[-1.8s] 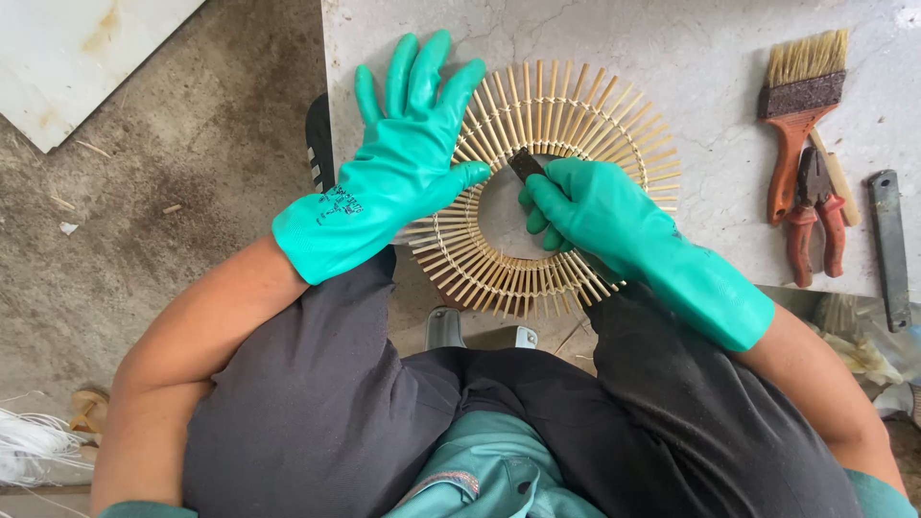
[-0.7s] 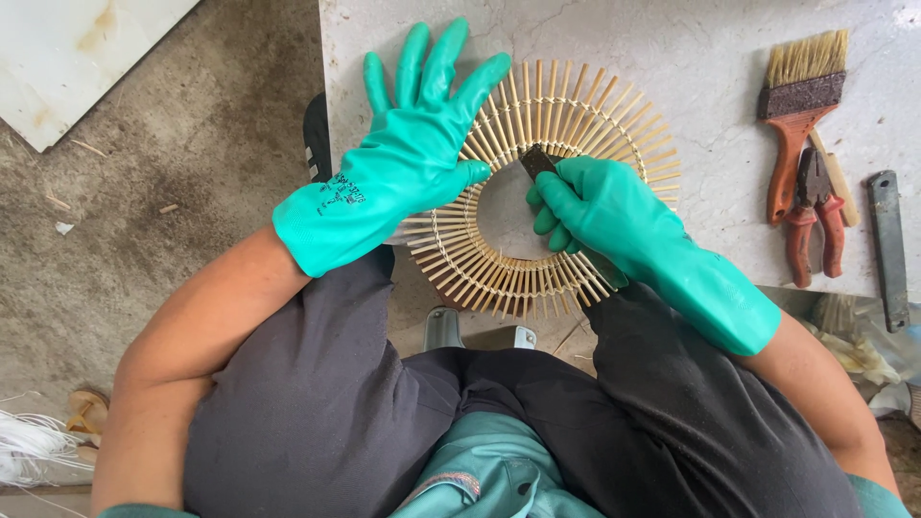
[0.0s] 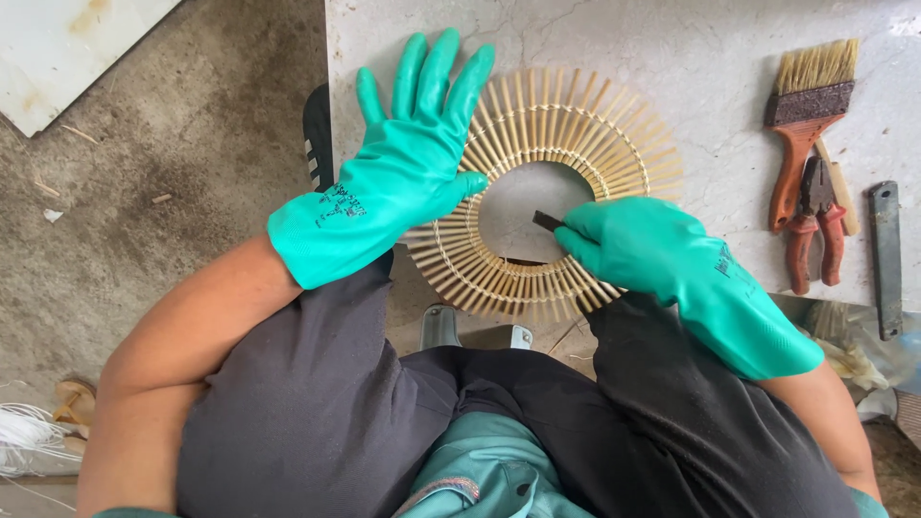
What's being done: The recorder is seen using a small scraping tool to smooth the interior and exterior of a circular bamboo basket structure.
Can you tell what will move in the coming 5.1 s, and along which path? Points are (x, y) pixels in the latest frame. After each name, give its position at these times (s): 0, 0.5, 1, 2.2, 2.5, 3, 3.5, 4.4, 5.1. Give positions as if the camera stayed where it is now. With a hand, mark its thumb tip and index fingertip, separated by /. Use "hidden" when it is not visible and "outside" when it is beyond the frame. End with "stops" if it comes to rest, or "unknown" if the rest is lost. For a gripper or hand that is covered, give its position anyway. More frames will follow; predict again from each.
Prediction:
dark flat scraping tool: (550, 223) (535, 163) (540, 158) (548, 217) (555, 167) (541, 158) (544, 157) (551, 165) (558, 157)
left hand: (481, 182)/(480, 52) (489, 173)/(473, 55) (489, 176)/(484, 55) (490, 176)/(491, 45) (488, 178)/(471, 49) (491, 173)/(484, 55) (496, 171)/(505, 53) (493, 173)/(488, 46) (495, 172)/(494, 42)
right hand: (561, 240)/(573, 246) (539, 181)/(536, 202) (543, 178)/(538, 203) (561, 237)/(571, 239) (559, 187)/(558, 204) (545, 176)/(542, 202) (548, 175)/(544, 201) (555, 184)/(549, 201) (561, 176)/(553, 198)

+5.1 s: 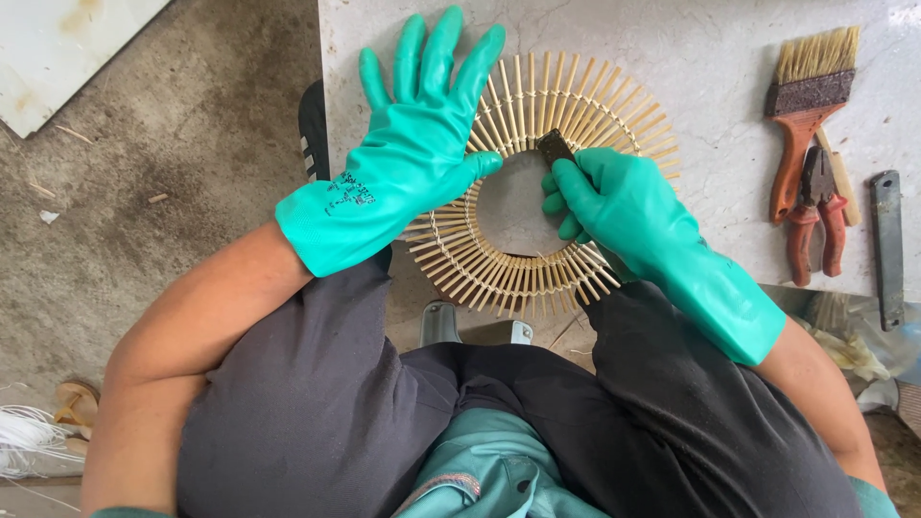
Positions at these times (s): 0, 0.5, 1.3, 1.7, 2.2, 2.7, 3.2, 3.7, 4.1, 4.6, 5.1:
dark flat scraping tool: (557, 151) (550, 202) (547, 151) (552, 149) (553, 184) (537, 153) (543, 150) (548, 150) (547, 148) (542, 187) (534, 158)
left hand: (493, 166)/(491, 34) (485, 176)/(478, 39) (491, 167)/(497, 43) (493, 167)/(497, 37) (482, 180)/(477, 42) (489, 169)/(480, 43) (490, 169)/(492, 37) (487, 171)/(483, 39) (497, 163)/(495, 37) (493, 168)/(477, 33) (486, 169)/(477, 47)
right hand: (560, 170)/(552, 192) (563, 223)/(573, 223) (551, 169)/(545, 193) (554, 167)/(550, 193) (567, 205)/(581, 211) (542, 172)/(540, 195) (546, 170)/(540, 187) (553, 169)/(545, 189) (549, 169)/(544, 191) (553, 207)/(565, 218) (539, 176)/(540, 198)

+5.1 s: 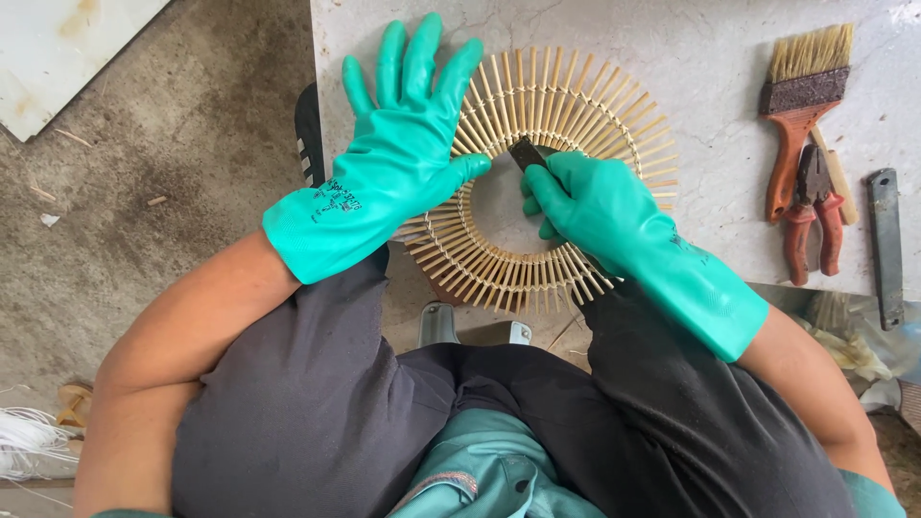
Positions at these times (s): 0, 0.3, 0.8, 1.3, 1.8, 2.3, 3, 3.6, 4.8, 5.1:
dark flat scraping tool: (528, 157) (535, 152) (539, 149) (543, 151) (547, 150) (550, 149) (545, 186) (513, 170) (549, 142) (549, 142)
left hand: (481, 169)/(470, 46) (482, 168)/(475, 42) (486, 169)/(498, 40) (478, 164)/(501, 43) (479, 164)/(500, 42) (481, 165)/(501, 42) (474, 181)/(472, 39) (491, 162)/(485, 31) (484, 153)/(523, 30) (486, 154)/(524, 31)
right hand: (533, 175)/(535, 197) (541, 169)/(536, 190) (541, 170)/(538, 193) (547, 171)/(543, 196) (549, 171)/(546, 195) (552, 168)/(549, 196) (557, 209)/(565, 207) (524, 189)/(534, 201) (552, 162)/(544, 190) (551, 162)/(545, 190)

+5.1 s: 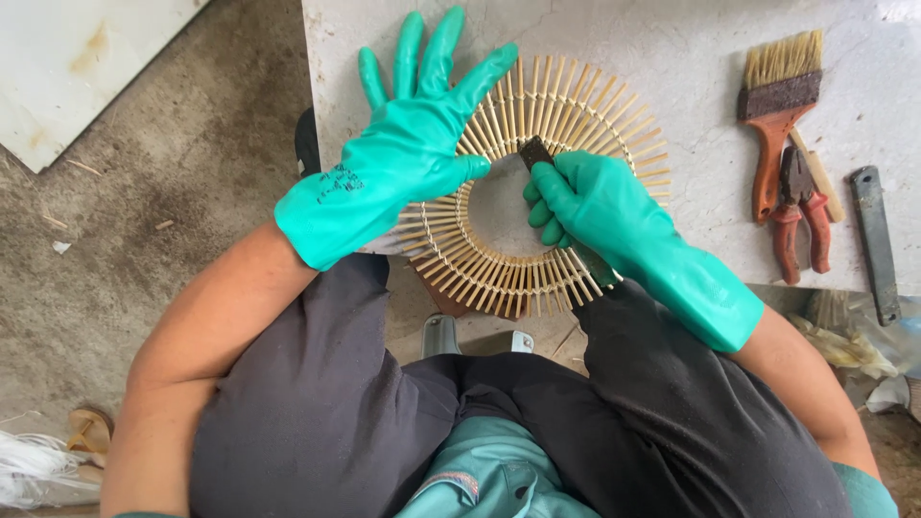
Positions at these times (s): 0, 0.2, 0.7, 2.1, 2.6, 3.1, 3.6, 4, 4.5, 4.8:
dark flat scraping tool: (537, 155) (545, 152) (537, 158) (529, 165) (533, 167) (543, 165) (547, 164) (541, 219) (532, 166) (538, 159)
left hand: (478, 169)/(508, 53) (477, 167)/(507, 51) (481, 178)/(484, 57) (476, 178)/(492, 62) (479, 176)/(508, 63) (479, 177)/(505, 65) (479, 177)/(505, 60) (469, 193)/(467, 58) (481, 184)/(470, 54) (483, 183)/(468, 53)
right hand: (539, 174)/(535, 201) (546, 168)/(539, 197) (538, 178)/(546, 196) (531, 183)/(532, 210) (536, 183)/(536, 211) (547, 182)/(543, 208) (547, 182)/(547, 212) (551, 239)/(559, 235) (537, 185)/(535, 202) (541, 175)/(534, 201)

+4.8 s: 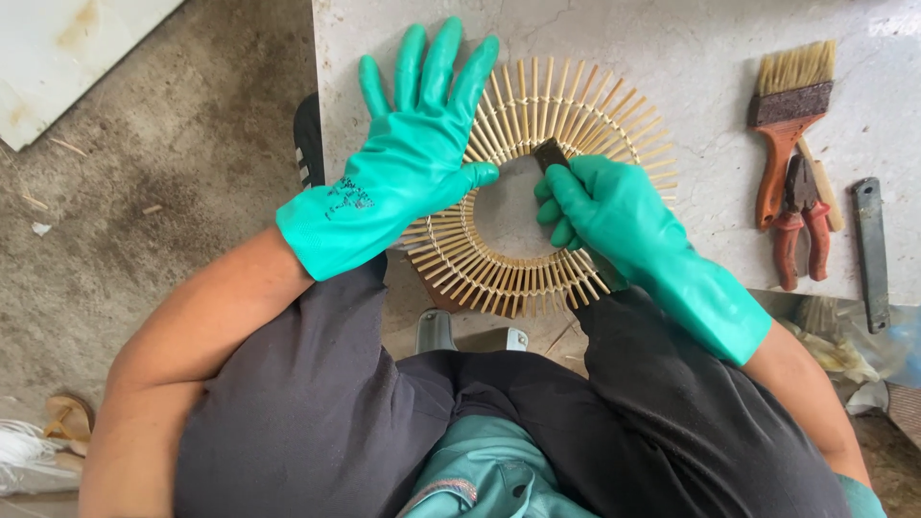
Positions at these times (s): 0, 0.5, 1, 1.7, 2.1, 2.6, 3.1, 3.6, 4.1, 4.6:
dark flat scraping tool: (551, 157) (555, 157) (562, 156) (550, 170) (543, 165) (550, 165) (544, 178) (542, 196) (564, 159) (557, 160)
left hand: (492, 178)/(486, 43) (491, 178)/(487, 39) (489, 177)/(484, 42) (493, 174)/(477, 29) (495, 171)/(480, 29) (494, 171)/(479, 29) (496, 168)/(472, 27) (490, 182)/(465, 39) (494, 171)/(478, 33) (477, 195)/(467, 52)
right hand: (554, 173)/(544, 199) (557, 173)/(549, 202) (564, 174)/(556, 204) (555, 189)/(549, 208) (545, 182)/(544, 210) (552, 182)/(548, 213) (548, 204)/(550, 222) (552, 219)/(563, 223) (566, 180)/(559, 207) (557, 179)/(562, 200)

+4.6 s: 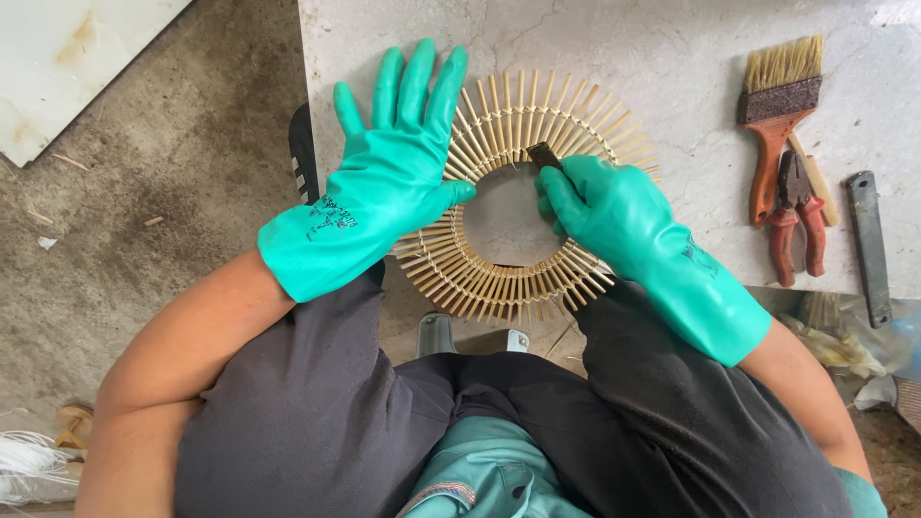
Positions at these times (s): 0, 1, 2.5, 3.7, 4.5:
left hand: (469, 197)/(452, 57) (487, 176)/(460, 39) (476, 173)/(441, 37) stops
right hand: (546, 179)/(553, 200) (553, 182)/(554, 207) (536, 178)/(537, 199) (544, 168)/(542, 194) (532, 171)/(533, 189)

